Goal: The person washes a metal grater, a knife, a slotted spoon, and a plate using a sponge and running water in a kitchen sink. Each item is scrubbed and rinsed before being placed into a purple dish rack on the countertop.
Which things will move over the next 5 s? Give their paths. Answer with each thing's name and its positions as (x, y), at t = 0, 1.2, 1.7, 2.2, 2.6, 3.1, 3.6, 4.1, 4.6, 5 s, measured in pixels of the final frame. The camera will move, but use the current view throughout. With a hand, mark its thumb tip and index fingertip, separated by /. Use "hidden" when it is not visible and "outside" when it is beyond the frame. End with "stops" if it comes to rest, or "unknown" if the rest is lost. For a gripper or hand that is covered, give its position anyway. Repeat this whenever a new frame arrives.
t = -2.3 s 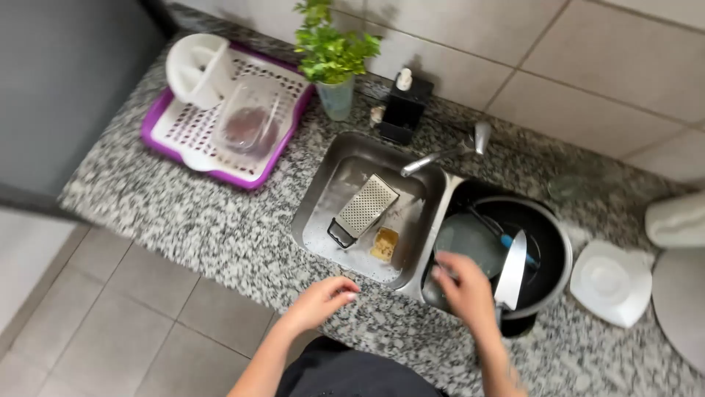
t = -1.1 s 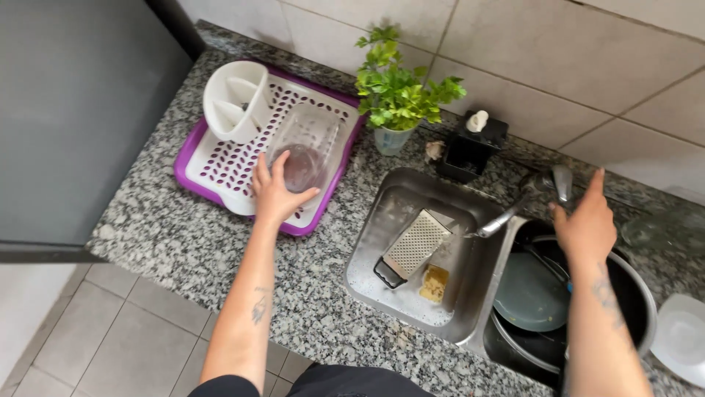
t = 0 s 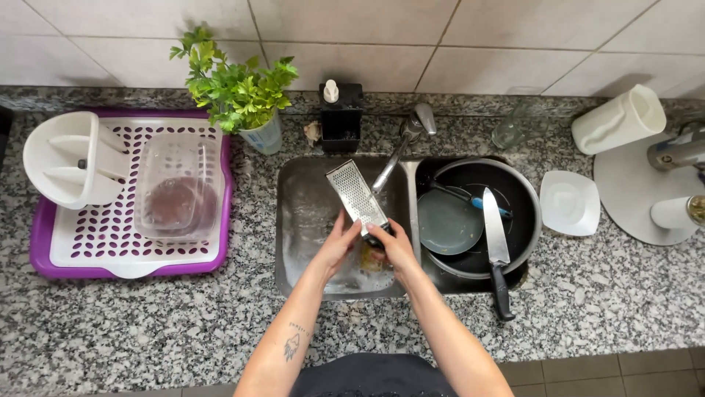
metal box grater: (357, 196) (334, 211) (332, 211) (369, 205) (341, 207) (345, 215) (382, 197) (371, 196) (341, 202) (408, 211)
yellow sponge: (371, 258) (379, 185) (374, 193) (347, 216) (392, 194) (381, 202) (373, 225) stops
left hand: (363, 217)/(341, 207) (330, 203)/(333, 211) (334, 220)/(335, 231) (333, 204)/(350, 214) (346, 233)/(341, 238) (345, 242)/(346, 234) (350, 215)/(349, 205) (338, 186)/(340, 185) (297, 180)/(308, 189) (367, 200)/(373, 201)
right hand: (364, 222)/(387, 221) (378, 187)/(384, 182) (373, 193)/(376, 192) (345, 206)/(353, 213) (395, 178)/(394, 188) (381, 188)/(385, 196) (412, 187)/(431, 184) (389, 229)/(410, 195) (397, 218)/(384, 189) (430, 254)/(464, 205)

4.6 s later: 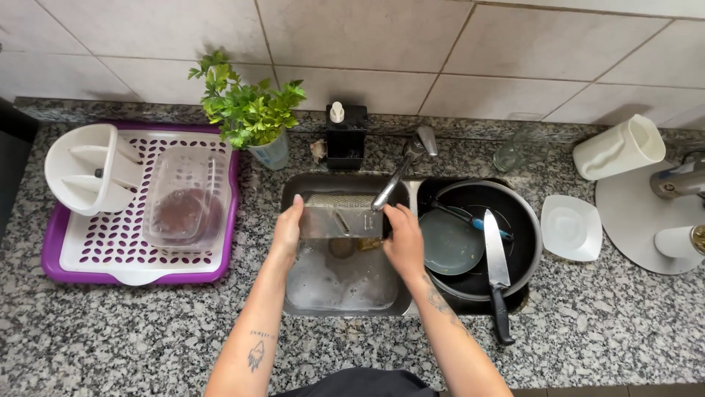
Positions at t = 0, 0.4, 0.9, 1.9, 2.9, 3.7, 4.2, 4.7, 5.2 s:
metal box grater: (342, 217) (409, 227) (348, 219) (371, 234) (353, 221) (325, 221) (325, 219) (368, 216) (359, 220)
left hand: (299, 196)/(310, 204) (367, 217)/(373, 217) (317, 207)/(322, 209) (352, 228)/(358, 209) (357, 215)/(345, 188) (344, 242)/(354, 208) (347, 238)/(356, 200) (374, 232)/(380, 200) (378, 221)/(374, 194)
right hand: (395, 235)/(383, 206) (427, 272)/(462, 225) (375, 237)/(383, 219) (361, 258)/(387, 232) (342, 249)/(365, 213) (360, 225)/(371, 218) (368, 215)/(370, 219) (371, 242)/(393, 207) (364, 244)/(387, 212)

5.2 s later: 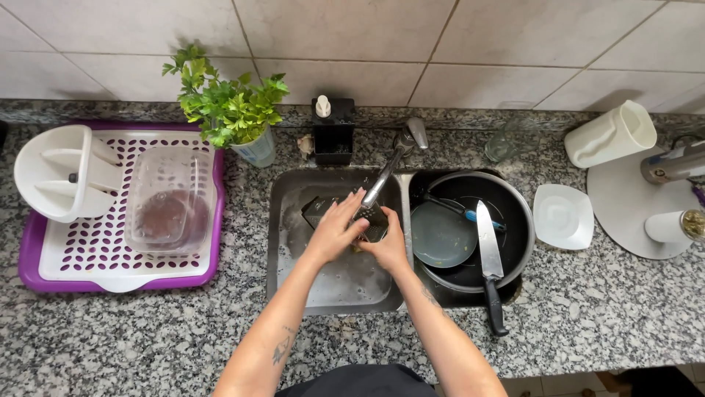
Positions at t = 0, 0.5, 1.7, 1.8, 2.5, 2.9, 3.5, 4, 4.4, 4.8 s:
metal box grater: (350, 218) (344, 229) (342, 255) (350, 259) (279, 225) (122, 108) (110, 209) (90, 181) (77, 188) (77, 188)
white cutlery holder: (67, 173) (67, 173) (67, 173) (67, 173) (67, 173) (67, 169) (83, 147) (94, 143) stops
left hand: (369, 220)/(365, 192) (315, 219)/(330, 213) (315, 309)/(294, 248) (272, 295)/(258, 250) (67, 234)/(33, 231) (33, 199)/(18, 184) (17, 131)/(26, 120) outside (66, 251)/(37, 234) (170, 266)/(167, 251)
right hand: (355, 243)/(379, 209) (342, 237)/(365, 208) (342, 295)/(334, 255) (342, 306)/(331, 265) (212, 286)/(212, 229) (13, 139)/(11, 80) (7, 239)/outside outside (66, 270)/(62, 243) (302, 314)/(304, 309)

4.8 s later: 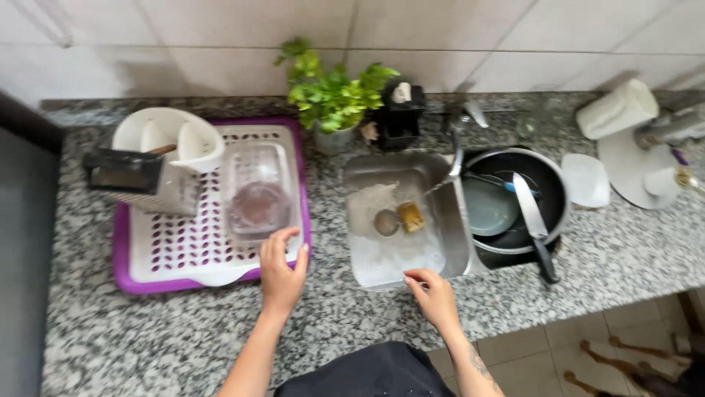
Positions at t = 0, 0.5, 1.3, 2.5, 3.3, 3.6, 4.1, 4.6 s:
yellow sponge: (410, 217) (410, 217) (414, 192) (367, 183) (443, 177) (513, 201) (541, 219) (423, 230)
large black-handled knife: (533, 221) (533, 221) (533, 221) (533, 221) (533, 221) (533, 221) (524, 213) (410, 229)
left hand: (302, 246)/(297, 232) (406, 257)/(404, 249) (430, 204)/(428, 179) (412, 111)/(426, 83) (416, 282)/(418, 274) (420, 287)/(420, 276) (432, 262)/(430, 261) (427, 249)/(422, 264)
right hand: (408, 279)/(405, 276) (487, 234)/(484, 233) (448, 194)/(446, 174) (391, 168)/(388, 174) (449, 182)/(449, 170) (507, 217)/(519, 202) (521, 222)/(530, 216) (418, 219)/(416, 235)

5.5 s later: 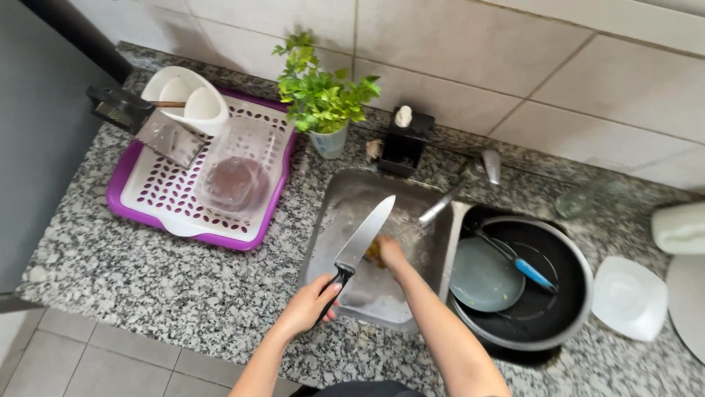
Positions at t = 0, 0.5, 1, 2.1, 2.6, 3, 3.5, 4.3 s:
yellow sponge: (374, 253) (402, 268) (386, 211) (370, 239) stops
large black-handled knife: (356, 249) (412, 252) (351, 255) (392, 216) (424, 238) (437, 251) (416, 236) (416, 231)
left hand: (338, 288)/(342, 286) (388, 294)/(381, 297) (333, 288)/(329, 302) (379, 203)/(374, 219) (438, 225)/(437, 235) (407, 216)/(400, 233) (395, 218)/(394, 226) (432, 241)/(420, 238)
right hand: (378, 236)/(371, 242) (392, 255)/(393, 265) (379, 190)/(383, 209) (418, 253)/(424, 234) (434, 261)/(438, 244) (462, 286)/(467, 269) (443, 278)/(449, 262) (442, 280)/(449, 266)

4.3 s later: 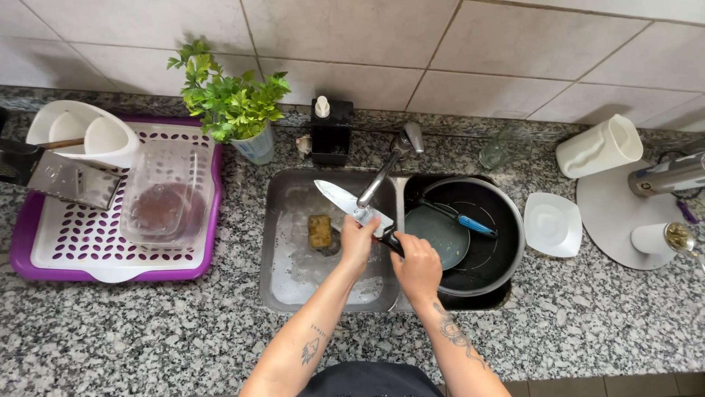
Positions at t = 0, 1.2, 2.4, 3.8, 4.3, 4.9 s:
large black-handled knife: (361, 213) (317, 219) (339, 205) (332, 202) (229, 239) (206, 204)
left hand: (378, 218)/(367, 218) (311, 224)/(307, 220) (358, 217)/(348, 215) (354, 250)/(342, 239) (219, 286)/(204, 264) (209, 257)/(193, 235)
right hand: (395, 251)/(397, 237) (332, 227)/(331, 225) (359, 222)/(354, 225) (336, 210)/(334, 212) (343, 252)/(345, 254) (373, 268)/(380, 272)

